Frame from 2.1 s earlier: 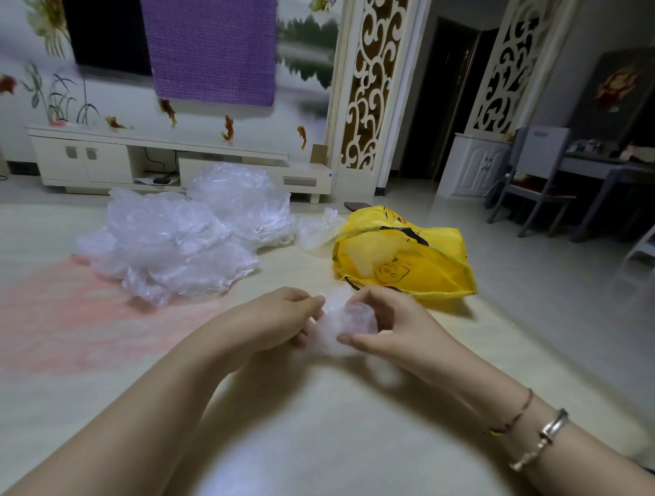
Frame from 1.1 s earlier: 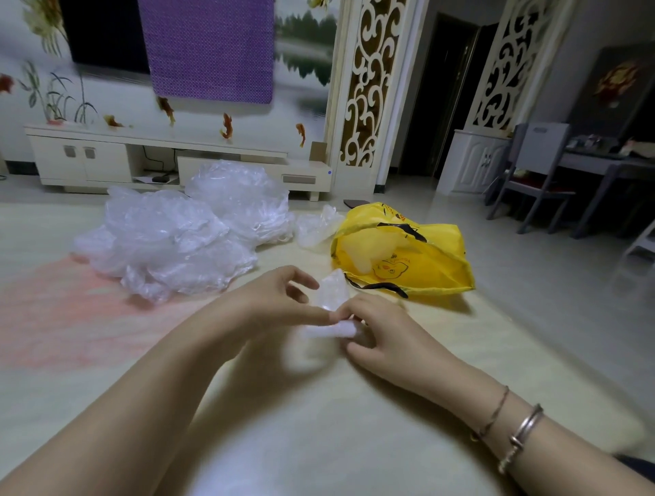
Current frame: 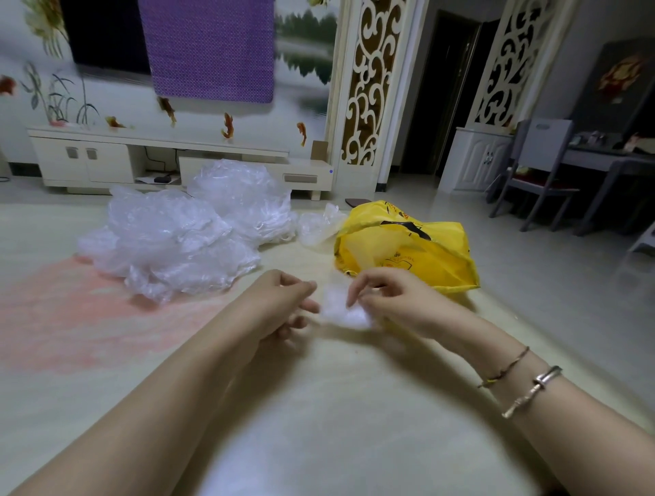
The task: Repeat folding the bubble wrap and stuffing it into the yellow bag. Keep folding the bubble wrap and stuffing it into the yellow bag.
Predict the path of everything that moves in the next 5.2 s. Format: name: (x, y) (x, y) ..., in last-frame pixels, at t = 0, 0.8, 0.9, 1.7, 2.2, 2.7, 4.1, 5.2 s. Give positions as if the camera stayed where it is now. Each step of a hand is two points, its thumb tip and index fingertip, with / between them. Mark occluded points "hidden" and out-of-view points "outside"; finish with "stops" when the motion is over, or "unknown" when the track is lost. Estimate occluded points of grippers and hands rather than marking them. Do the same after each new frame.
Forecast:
clear plastic wrap cover: (343, 307) (372, 247) (377, 242) hidden hidden hidden hidden hidden
clear plastic wrap cover: (320, 225) (320, 225) (320, 225) (320, 225) (320, 225) (300, 219) (312, 303) (331, 308)
left hand: (314, 281)/(308, 289) (340, 251)/(349, 246) (339, 252)/(349, 247) (326, 276)/(353, 260) (245, 278)/(267, 263) (246, 273)/(266, 256) (298, 285)/(299, 290) (267, 262)/(281, 281)
right hand: (364, 298)/(348, 302) (383, 237)/(386, 248) (384, 231)/(386, 239) (378, 263)/(374, 259) (293, 241)/(288, 232) (299, 238)/(295, 252) (340, 270)/(357, 282) (366, 275)/(360, 290)

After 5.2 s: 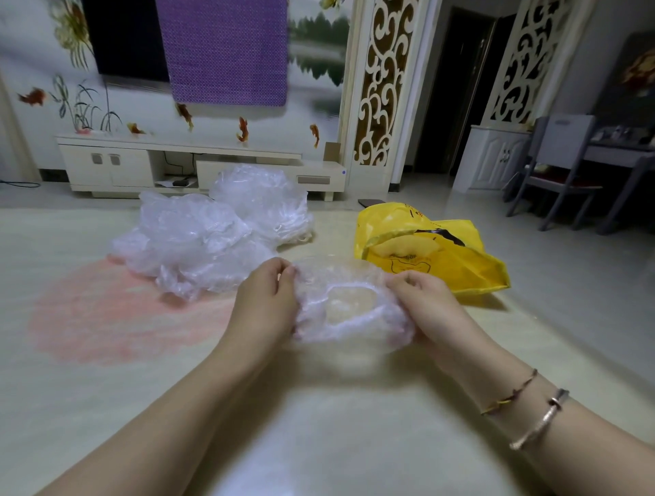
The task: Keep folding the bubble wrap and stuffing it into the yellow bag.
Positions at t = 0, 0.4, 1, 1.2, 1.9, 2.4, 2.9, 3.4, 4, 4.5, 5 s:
clear plastic wrap cover: (350, 307) (343, 326) (350, 337) (362, 340) (349, 341) (356, 333) (346, 315) (335, 320) (349, 332) (333, 313) (340, 322)
left hand: (288, 263)/(302, 281) (318, 276)/(287, 284) (301, 285)/(309, 244) (363, 340)/(346, 293) (352, 366)/(333, 325) (336, 352)/(331, 317) (305, 289)/(311, 319) (289, 289)/(276, 285) (361, 308)/(360, 283) (319, 301)/(297, 276) (319, 301)/(327, 292)
right hand: (384, 276)/(378, 290) (385, 287)/(391, 309) (389, 302)/(410, 292) (371, 310)/(355, 281) (384, 369)/(363, 318) (382, 306)/(381, 310) (382, 302)/(382, 330) (375, 302)/(387, 299) (390, 269)/(378, 273) (357, 339)/(339, 300) (357, 337)/(352, 337)

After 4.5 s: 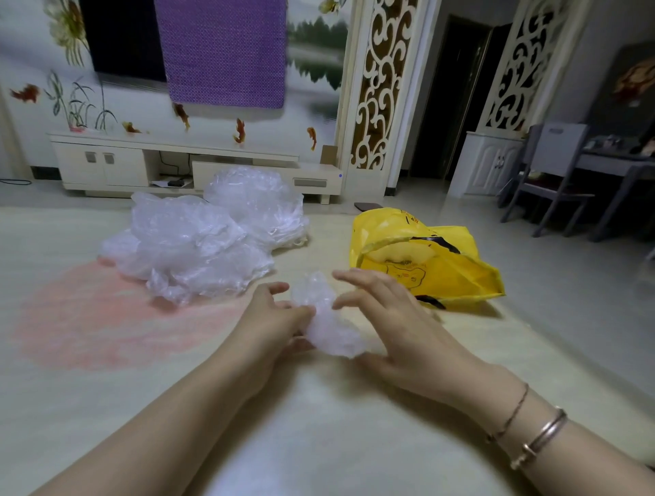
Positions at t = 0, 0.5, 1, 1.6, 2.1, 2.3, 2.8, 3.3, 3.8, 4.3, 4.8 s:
clear plastic wrap cover: (327, 319) (334, 329) (329, 320) (327, 323) (334, 326) (326, 333) (388, 280) hidden hidden hidden hidden
left hand: (313, 307)/(291, 281) (313, 307)/(321, 298) (319, 326)/(310, 296) (341, 312)/(316, 285) (316, 323)/(319, 329) (306, 325)/(311, 337) (307, 286)/(307, 296) (303, 290)/(306, 295) (234, 262)/(227, 241) (240, 259)/(232, 244) (255, 246)/(258, 239)
right hand: (351, 347)/(333, 306) (351, 345)/(346, 345) (345, 307)/(363, 297) (348, 339)/(331, 327) (341, 315)/(351, 321) (335, 320)/(343, 315) (412, 284)/(393, 279) (383, 272)/(380, 284) (379, 276)/(368, 286) (334, 287)/(312, 285) (331, 295)/(307, 291)

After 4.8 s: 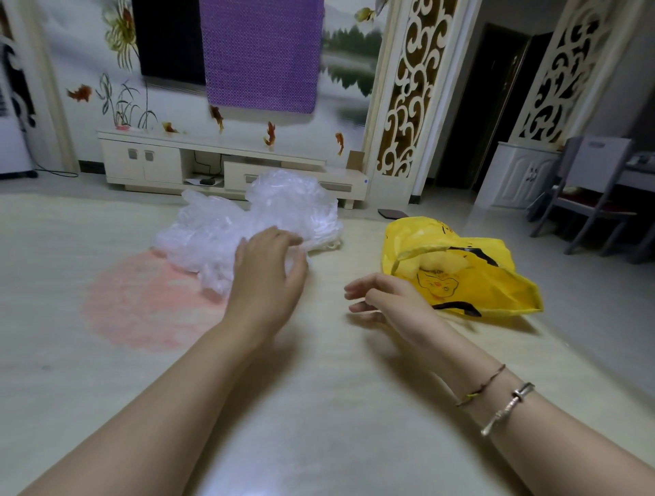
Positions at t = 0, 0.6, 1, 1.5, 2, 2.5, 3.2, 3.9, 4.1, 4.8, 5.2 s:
clear plastic wrap cover: hidden (400, 320) (369, 301) (411, 315) (387, 327) (378, 302) (380, 332) (389, 320) (381, 326) (366, 337) (389, 327)
left hand: (301, 246)/(302, 240) (388, 313)/(382, 301) (355, 277)/(357, 285) (348, 283)/(356, 301) (352, 268)/(353, 271) (316, 296)/(340, 251) (363, 326)/(353, 325) (340, 305)/(342, 314) (337, 297)/(336, 315) (328, 303)/(312, 301) (361, 276)/(354, 282)
right hand: (368, 298)/(346, 293) (382, 307)/(387, 290) (371, 298)/(377, 301) (436, 262)/(431, 267) (394, 281)/(396, 317) (422, 288)/(419, 290) (387, 344)/(387, 320) (429, 304)/(429, 330) (415, 289)/(426, 330) (400, 316)/(421, 322) (413, 307)/(439, 312)

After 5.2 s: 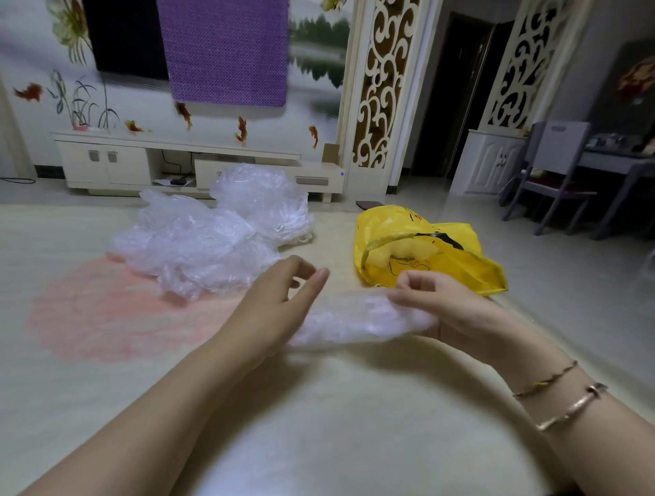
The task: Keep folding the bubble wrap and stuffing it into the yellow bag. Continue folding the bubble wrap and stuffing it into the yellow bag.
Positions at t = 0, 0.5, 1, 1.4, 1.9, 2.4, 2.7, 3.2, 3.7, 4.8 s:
clear plastic wrap cover: (358, 317) (342, 306) (338, 334) (340, 331) (339, 316) (333, 315) (350, 318) (340, 328) (378, 299) hidden
left hand: (326, 267)/(321, 274) (343, 292)/(336, 264) (319, 309)/(305, 273) (329, 308)/(338, 306) (329, 319)/(315, 292) (325, 304)/(308, 285) (372, 320)/(347, 288) (320, 318)/(332, 327) (320, 278)/(318, 285) (378, 257)/(384, 260)
right hand: (381, 294)/(405, 297) (398, 260)/(407, 247) (359, 345)/(353, 340) (349, 344)/(355, 344) (356, 308)/(375, 311) (347, 343)/(336, 322) (363, 330)/(353, 321) (343, 313)/(349, 294) (383, 293)/(376, 287) (383, 258)/(380, 255)

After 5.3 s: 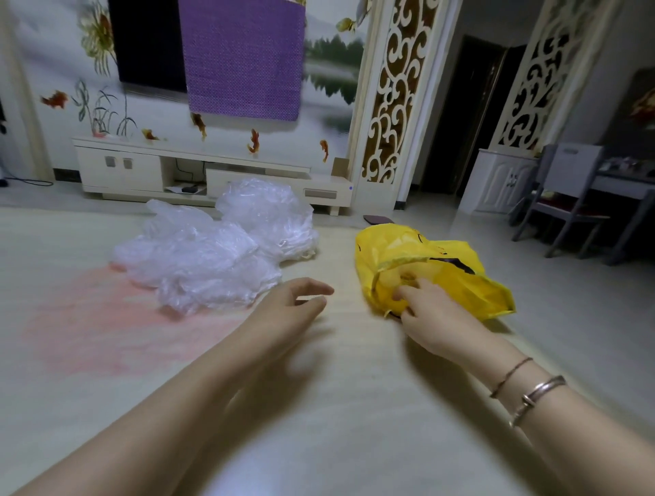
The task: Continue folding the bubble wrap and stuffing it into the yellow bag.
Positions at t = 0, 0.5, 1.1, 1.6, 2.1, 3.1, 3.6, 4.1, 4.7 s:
clear plastic wrap cover: hidden hidden (322, 259) (360, 315) (337, 329) (379, 343) (349, 344) (354, 333) (347, 374)
left hand: (322, 295)/(337, 287) (213, 275)/(215, 263) (283, 268)/(296, 257) (342, 312)/(340, 362) (324, 326)/(326, 322) (304, 268)/(324, 300) (314, 287)/(316, 299) (302, 283)/(304, 308) (325, 330)/(323, 313)
right hand: (405, 304)/(393, 296) (303, 288)/(295, 297) (355, 315)/(339, 309) (358, 299)/(339, 308) (330, 306)/(310, 313) (379, 282)/(389, 291) (364, 296)/(387, 331) (388, 292)/(388, 303) (373, 336)/(352, 313)

